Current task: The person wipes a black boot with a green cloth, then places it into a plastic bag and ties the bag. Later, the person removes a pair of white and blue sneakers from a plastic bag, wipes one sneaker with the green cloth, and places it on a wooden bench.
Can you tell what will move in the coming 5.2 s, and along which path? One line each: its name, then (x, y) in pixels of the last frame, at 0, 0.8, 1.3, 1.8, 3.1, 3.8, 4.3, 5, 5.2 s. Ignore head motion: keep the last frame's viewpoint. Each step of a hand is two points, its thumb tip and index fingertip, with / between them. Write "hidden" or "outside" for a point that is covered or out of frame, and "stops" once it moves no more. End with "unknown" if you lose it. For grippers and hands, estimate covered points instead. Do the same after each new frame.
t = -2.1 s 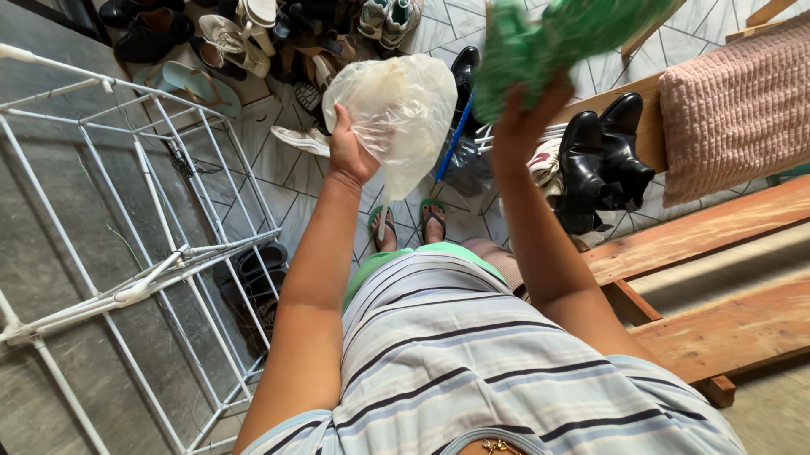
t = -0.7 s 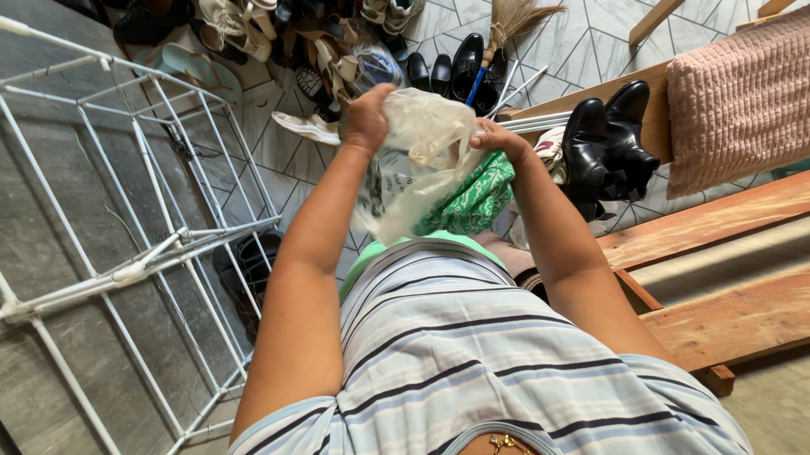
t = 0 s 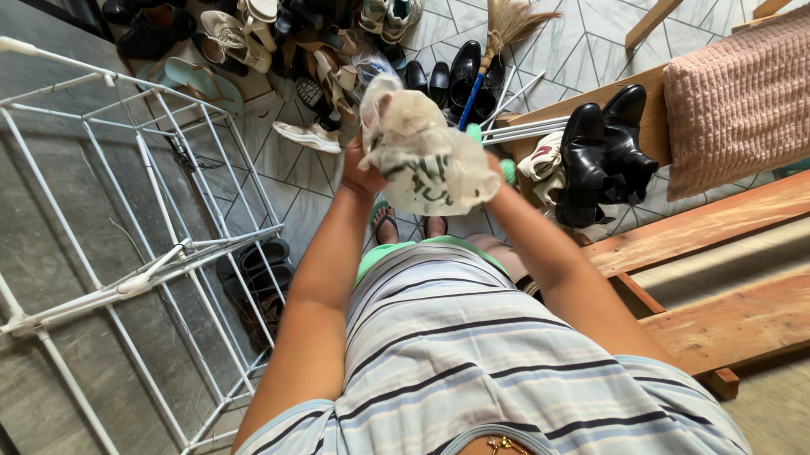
white printed plastic bag: (424, 154) (400, 120) (392, 118) (405, 79) (395, 129) (433, 112) (428, 117) (404, 128) (404, 123)
green patterned cloth: (496, 162) (441, 187) (474, 172) (444, 183) (432, 202) (459, 179) (472, 202) (465, 211) (464, 212)
left hand: (371, 123)/(394, 104) (409, 119)/(379, 101) (309, 114)/(310, 112) (424, 138)/(396, 139) (330, 124)/(358, 113) (346, 124)/(379, 130) (363, 110)/(393, 112) (378, 111)/(390, 89) (393, 126)/(401, 85)
right hand: (438, 159)/(440, 140) (426, 131)/(437, 122) (477, 123)/(490, 129) (443, 132)/(440, 133) (415, 152)/(421, 146) (485, 140)/(496, 117) (477, 167)/(466, 112) (452, 176)/(439, 147) (464, 183)/(450, 142)

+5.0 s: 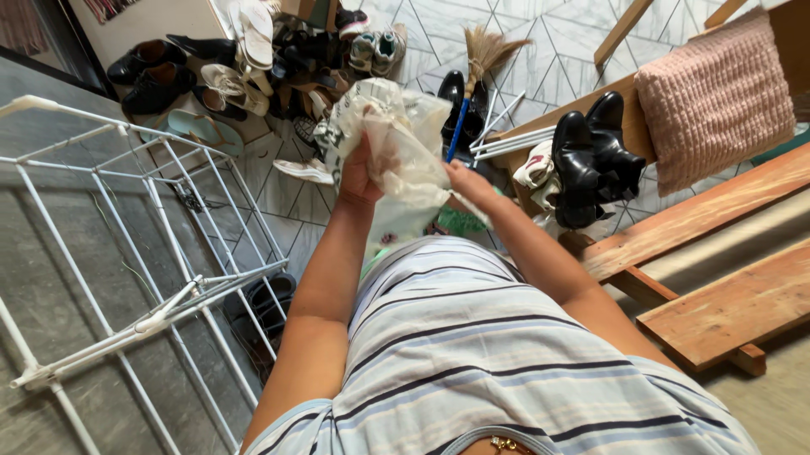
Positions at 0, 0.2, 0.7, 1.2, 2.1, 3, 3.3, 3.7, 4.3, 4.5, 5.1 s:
white printed plastic bag: (392, 145) (391, 140) (357, 144) (431, 133) (380, 153) (420, 93) (429, 200) (421, 155) (405, 95) (413, 95) (431, 108)
green patterned cloth: (461, 220) (459, 220) (440, 198) (509, 194) (467, 200) (491, 169) (512, 250) (504, 192) (516, 105) (501, 116) (511, 133)
left hand: (365, 131)/(374, 110) (379, 142)/(383, 105) (406, 153)/(415, 135) (327, 132)/(317, 129) (463, 154)/(449, 117) (385, 164)/(381, 166) (383, 181)/(383, 185) (374, 128)/(372, 126) (386, 123)/(372, 113) (393, 120)/(383, 114) (396, 119)/(382, 114)
right hand: (445, 188)/(429, 161) (456, 192)/(438, 154) (432, 143)/(434, 139) (547, 152)/(545, 145) (474, 149)/(471, 146) (494, 170)/(499, 162) (495, 215)/(505, 195) (525, 183)/(532, 175) (513, 126)/(518, 112) (500, 149)/(496, 128) (551, 200)/(590, 190)

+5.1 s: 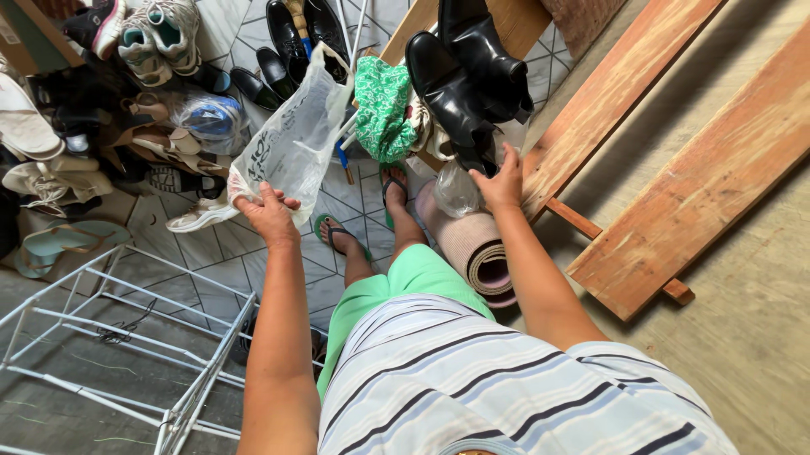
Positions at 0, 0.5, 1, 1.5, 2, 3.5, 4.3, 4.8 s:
white printed plastic bag: (294, 142) (277, 158) (223, 213) (236, 268) (268, 269) (315, 201) (317, 201) (235, 258)
black ankle boot: (449, 101) (455, 96) (374, 220) (309, 248) (339, 236) (326, 183) (331, 188) (282, 219)
black ankle boot: (486, 57) (486, 57) (486, 57) (486, 57) (486, 57) (486, 57) (497, 44) (384, 220)
left hand: (265, 184)/(247, 182) (257, 194)/(228, 196) (236, 223)/(216, 211) (282, 265)/(263, 248) (305, 276)/(274, 249) (285, 223)/(290, 230) (293, 215)/(299, 211) (268, 248)/(280, 238)
right hand: (471, 170)/(504, 141) (498, 147)/(504, 141) (445, 198)/(441, 181) (333, 250)/(331, 238) (345, 226)/(348, 214) (531, 83)/(575, 67) (574, 71)/(582, 68) (436, 191)/(433, 178)

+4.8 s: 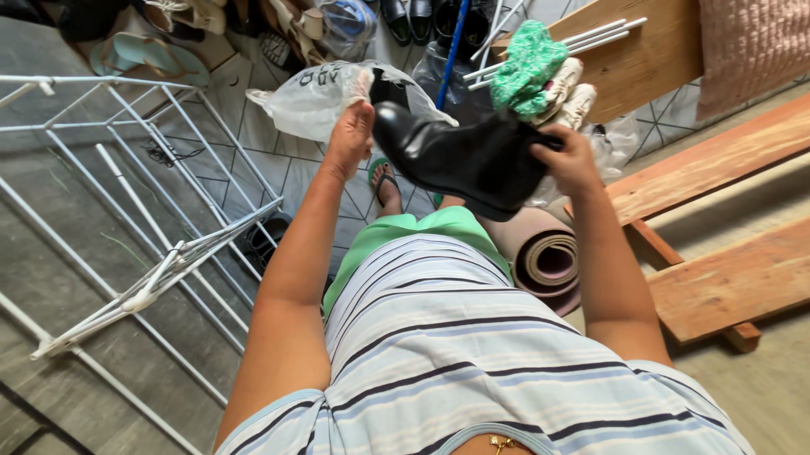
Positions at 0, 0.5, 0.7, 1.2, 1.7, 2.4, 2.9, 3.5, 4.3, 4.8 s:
white printed plastic bag: (332, 101) (325, 115) (323, 109) (333, 68) (361, 80) (364, 84) (335, 92) (348, 102) (336, 139) (287, 131)
black ankle boot: (390, 94) (378, 185) (370, 181) (398, 133) (436, 134) (389, 73) (390, 75) (390, 96) (379, 123) (348, 142)
black ankle boot: (466, 157) (400, 132) (373, 116) (372, 76) (359, 83) (338, 95) (350, 110) (364, 126) (350, 134) (343, 138)
left hand: (368, 106)/(375, 112) (388, 144)/(392, 123) (386, 141)/(393, 117) (360, 93)/(391, 96) (366, 68)/(379, 85) (324, 87)/(308, 70) (371, 81)/(349, 47) (353, 156)/(341, 132) (332, 125)/(351, 123) (274, 157)/(309, 144)
right hand: (535, 148)/(539, 135) (405, 127)/(410, 120) (386, 120)/(391, 110) (389, 54)/(384, 56) (399, 83)/(412, 64) (443, 57)/(438, 50) (399, 94)/(385, 24) (406, 75)/(411, 72) (411, 99)/(420, 72) (329, 159)/(336, 130)

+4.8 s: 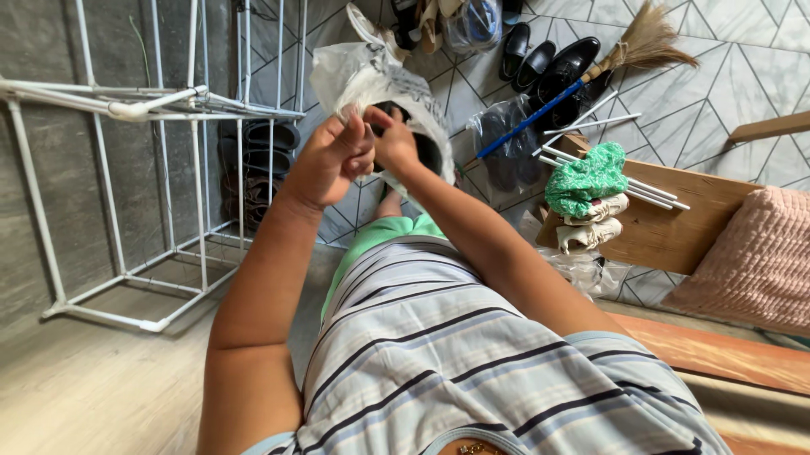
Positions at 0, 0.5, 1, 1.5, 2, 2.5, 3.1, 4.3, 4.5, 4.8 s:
white printed plastic bag: (380, 101) (390, 106) (388, 107) (369, 106) (397, 129) (391, 130) (380, 133) (378, 105) (380, 95) (386, 103)
black ankle boot: (424, 152) (431, 169) (430, 157) (429, 147) (433, 155) (414, 192) (411, 154) hidden hidden hidden
black ankle boot: (386, 116) (412, 132) (413, 126) (404, 121) (400, 124) (386, 130) (356, 127) hidden hidden hidden
left hand: (354, 116)/(386, 125) (399, 151)/(424, 141) (392, 127)/(419, 96) (393, 139)/(408, 118) (356, 146)/(392, 108) (325, 135)/(375, 93) (281, 119)/(330, 79) (394, 128)/(385, 112) (395, 117)/(376, 101) (358, 71)/(359, 82)
right hand: (369, 131)/(392, 110) (417, 107)/(416, 109) (401, 131)/(400, 138) (383, 130)/(380, 130) (369, 150)/(386, 133) (393, 139)/(401, 133) (472, 157)/(478, 147) (409, 127)/(401, 110) (403, 121)/(385, 103) (479, 60)/(483, 58)

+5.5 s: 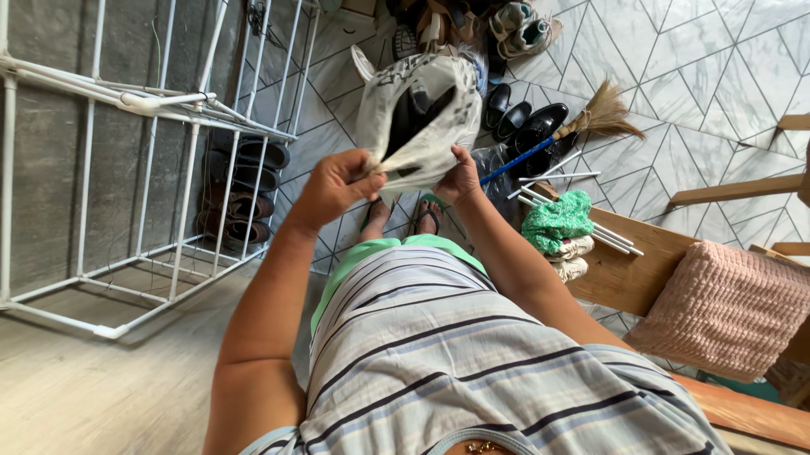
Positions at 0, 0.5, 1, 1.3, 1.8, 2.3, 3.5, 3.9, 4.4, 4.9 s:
white printed plastic bag: (420, 120) (400, 123) (404, 111) (401, 112) (416, 100) (412, 112) (372, 184) (387, 181) (355, 173) (372, 176)
left hand: (385, 181)/(383, 177) (400, 120)/(395, 128) (403, 107)/(379, 115) (448, 95)/(419, 93) (428, 126)/(402, 65) (408, 101)/(402, 80) (404, 170)/(402, 173) (396, 175)/(398, 174) (381, 146)/(369, 158) (336, 120)/(337, 119)
right hand: (455, 144)/(427, 137) (446, 143)/(471, 133) (426, 101)/(425, 98) (387, 134)/(403, 91) (405, 86)/(402, 72) (451, 75)/(448, 63) (408, 140)/(403, 149) (395, 139)/(397, 144) (382, 167)/(411, 168) (378, 138)/(402, 140)

